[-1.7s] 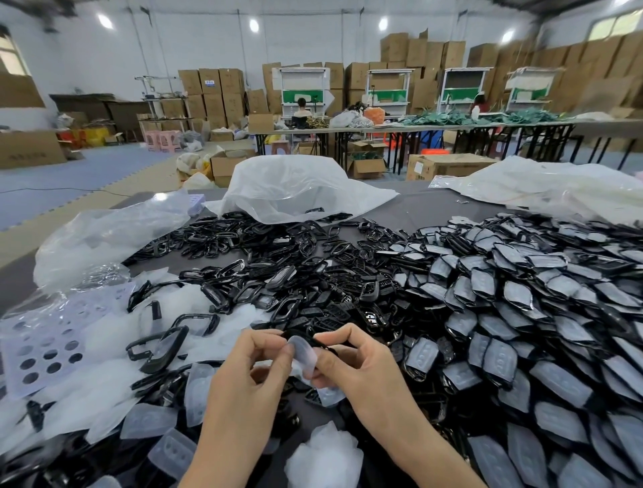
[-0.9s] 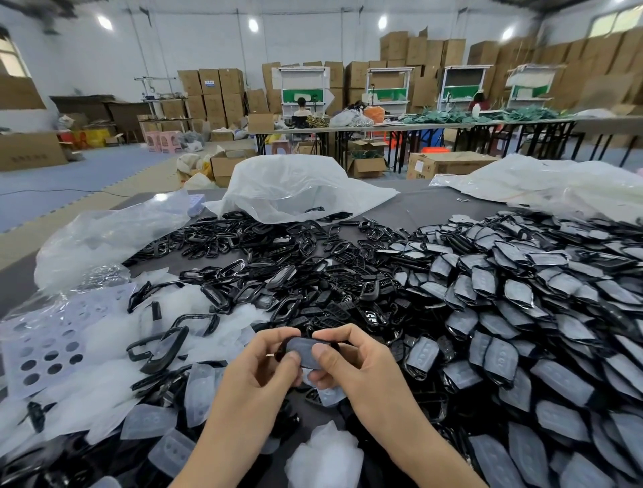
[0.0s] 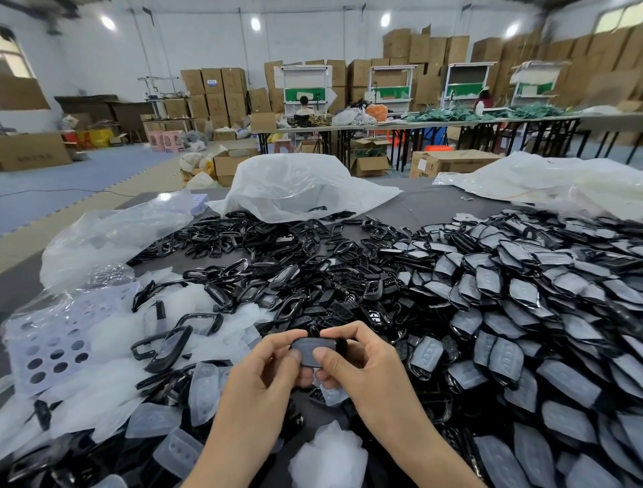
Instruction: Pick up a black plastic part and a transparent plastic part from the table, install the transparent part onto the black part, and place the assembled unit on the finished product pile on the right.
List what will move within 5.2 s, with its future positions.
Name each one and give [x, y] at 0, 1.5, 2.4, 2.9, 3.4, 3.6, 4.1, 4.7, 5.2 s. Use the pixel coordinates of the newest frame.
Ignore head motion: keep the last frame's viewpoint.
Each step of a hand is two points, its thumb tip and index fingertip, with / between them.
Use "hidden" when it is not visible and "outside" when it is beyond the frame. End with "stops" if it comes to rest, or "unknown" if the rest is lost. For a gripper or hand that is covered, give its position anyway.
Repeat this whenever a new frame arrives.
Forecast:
black plastic key fob shell: [316, 351] [317, 358] [326, 361] [349, 351] [304, 352] [326, 331] hidden hidden hidden
translucent plastic cover: [312, 351] [317, 359] [325, 364] [351, 353] [304, 352] [326, 330] hidden hidden hidden
stack of translucent plastic covers: [330, 458] [330, 458] [330, 458] [330, 458] [330, 458] [330, 458] [350, 463] [302, 403] [294, 397]
left hand: [292, 354]/[309, 339] [316, 357]/[327, 357] [314, 359]/[336, 343] [341, 404]/[373, 381] [287, 346]/[298, 351] [292, 348]/[307, 326] outside/[393, 431] [327, 388]/[318, 387] [316, 362]/[318, 356]
right hand: [313, 352]/[318, 339] [319, 347]/[314, 344] [314, 354]/[324, 357] [338, 335]/[362, 349] [316, 353]/[305, 336] [341, 334]/[331, 316] [411, 286]/[417, 257] [335, 351]/[339, 322] [334, 329]/[329, 323]

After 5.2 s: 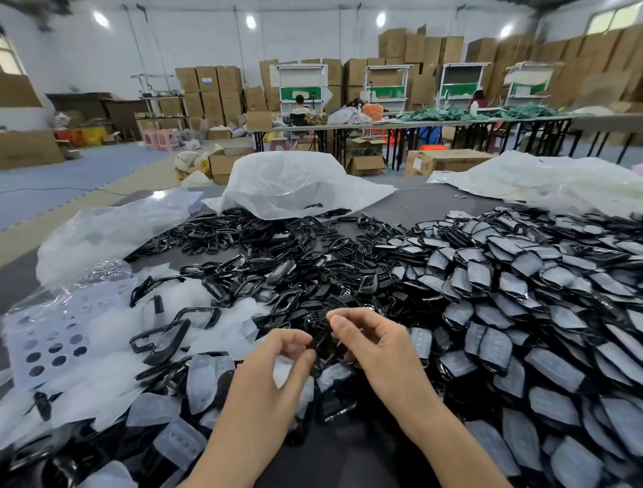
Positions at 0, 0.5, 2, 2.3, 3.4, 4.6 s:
black plastic key fob shell: [337, 330] [370, 310] [308, 341] [305, 344] [336, 323] [312, 336]
left hand: [312, 351]/[315, 346] [321, 367]/[322, 336] [295, 339]/[292, 311] [303, 346]/[300, 316] [312, 379]/[309, 371] [287, 349]/[297, 322]
right hand: [330, 319]/[325, 314] [366, 307]/[364, 286] [318, 334]/[302, 325] [316, 329]/[295, 323] [341, 319]/[337, 311] [316, 334]/[309, 329]

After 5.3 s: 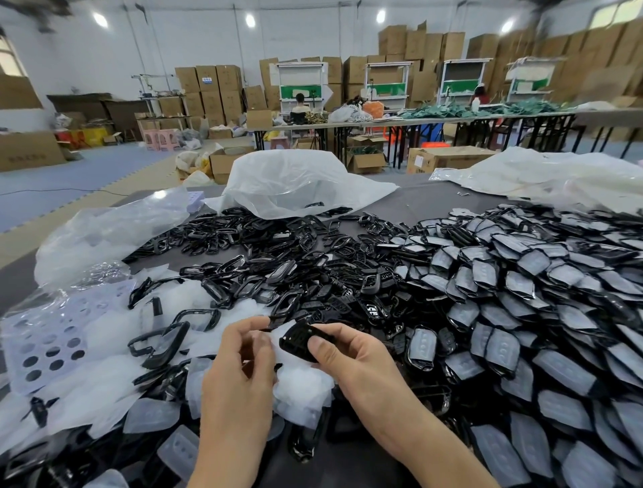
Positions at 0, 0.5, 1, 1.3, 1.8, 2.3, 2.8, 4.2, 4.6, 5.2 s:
black plastic key fob shell: [305, 342] [333, 319] [340, 322] [342, 322] [318, 337] [305, 347] [310, 343] [339, 347] [328, 357] [305, 343]
translucent plastic cover: [263, 347] [276, 336] [302, 357] [298, 359] [306, 346] [304, 347] [306, 344] [340, 349] [328, 358] [305, 343]
left hand: [264, 334]/[274, 323] [263, 334]/[267, 314] [300, 364]/[318, 334] [306, 358]/[321, 356] [292, 343]/[293, 341] [290, 346]/[281, 337] [291, 351]/[293, 350] [339, 406]/[368, 379] [307, 358]/[318, 337] [284, 339]/[296, 335]
right hand: [308, 341]/[300, 335] [342, 321]/[334, 311] [343, 326]/[340, 311] [345, 326]/[344, 309] [313, 346]/[312, 329] [309, 343]/[304, 332] [320, 336]/[311, 330] [331, 336]/[353, 347] [317, 337]/[335, 350] [316, 340]/[308, 340]

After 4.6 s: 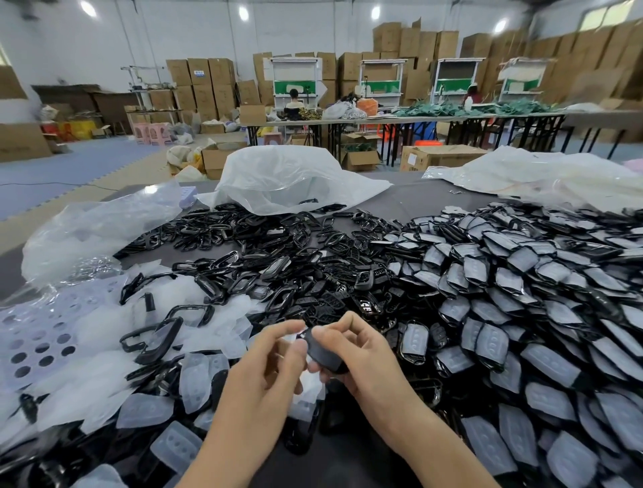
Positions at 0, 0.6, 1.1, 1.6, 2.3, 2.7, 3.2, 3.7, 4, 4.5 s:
black plastic key fob shell: [323, 350] [299, 337] hidden hidden hidden hidden hidden hidden hidden hidden
translucent plastic cover: [323, 351] [299, 337] hidden hidden hidden hidden hidden hidden hidden hidden
black plastic key fob shell: hidden hidden hidden [378, 323] [382, 305] [384, 301] [371, 311] [364, 314] [361, 315] [359, 316]
glossy black plastic frame: hidden hidden hidden hidden hidden [311, 307] [291, 320] hidden hidden hidden
left hand: [301, 351]/[312, 331] [279, 333]/[291, 329] [280, 339]/[295, 335] [289, 300]/[279, 292] [316, 298]/[320, 292] [334, 318]/[332, 309] [290, 326]/[304, 319] [306, 353]/[319, 339] [299, 349]/[304, 324] [295, 343]/[295, 330]
right hand: [311, 331]/[329, 344] [310, 334]/[302, 334] [443, 274]/[472, 241] [372, 316]/[373, 282] [387, 295]/[369, 299] [402, 295]/[380, 296] [382, 299]/[365, 303] [374, 301]/[359, 300] [371, 303]/[355, 300] [370, 304]/[353, 303]

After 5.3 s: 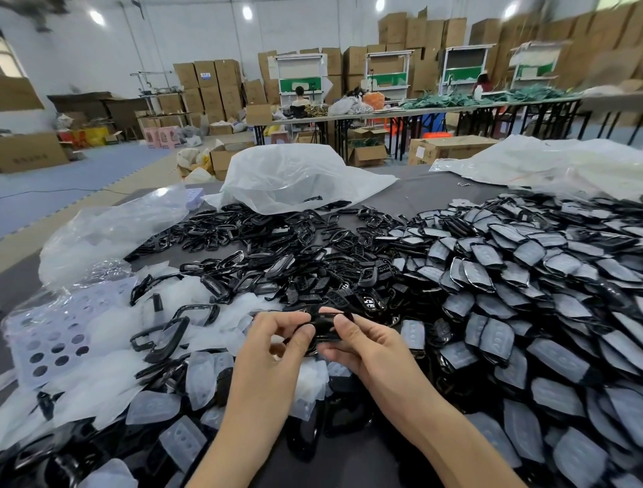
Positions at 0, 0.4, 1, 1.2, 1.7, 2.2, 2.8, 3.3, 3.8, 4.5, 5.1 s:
black plastic key fob shell: [321, 327] [317, 335] [342, 316] [347, 313] [348, 311] [351, 306] [349, 307] [351, 309] [326, 319] [326, 329] [337, 332]
translucent plastic cover: hidden hidden hidden hidden hidden [325, 332] [294, 339] [332, 351] [323, 340] [322, 329] [334, 331]
left hand: [310, 326]/[313, 318] [311, 331]/[316, 310] [253, 341]/[242, 326] [241, 345]/[237, 341] [233, 337]/[230, 339] [313, 340]/[329, 324] [296, 330]/[306, 311] [320, 350]/[346, 348] [309, 331]/[317, 329] [308, 332]/[315, 316] [302, 326]/[318, 320]
right hand: [336, 317]/[317, 308] [331, 319]/[305, 316] [342, 317]/[337, 306] [349, 314]/[342, 305] [350, 310]/[345, 300] [355, 306]/[346, 300] [351, 309]/[343, 305] [352, 313]/[352, 303] [322, 327]/[321, 318] [323, 325]/[322, 312] [325, 328]/[333, 321]

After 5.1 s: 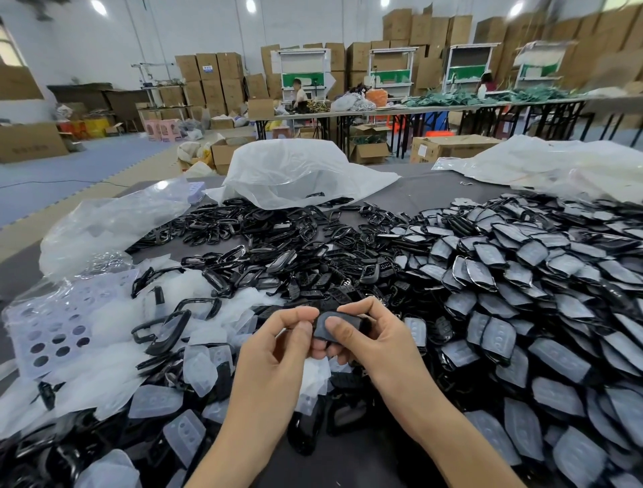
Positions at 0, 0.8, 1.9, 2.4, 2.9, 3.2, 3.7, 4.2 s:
black plastic key fob shell: [340, 328] [336, 332] [347, 341] [363, 331] [318, 334] [384, 269] hidden hidden
translucent plastic cover: [337, 327] [333, 332] [348, 344] [363, 332] [317, 333] [384, 268] hidden hidden
black plastic key fob shell: hidden hidden hidden hidden hidden hidden [353, 295] [324, 345]
left hand: [305, 322]/[321, 316] [313, 330]/[329, 328] [325, 336]/[345, 319] [354, 375]/[382, 350] [302, 325]/[302, 342] [301, 325]/[308, 318] [321, 360]/[323, 335] [303, 340]/[319, 327]
right hand: [327, 324]/[335, 317] [327, 326]/[321, 316] [335, 328]/[348, 335] [350, 319]/[373, 328] [326, 333]/[315, 317] [393, 278]/[385, 257] [369, 290]/[358, 274] [322, 340]/[319, 337]

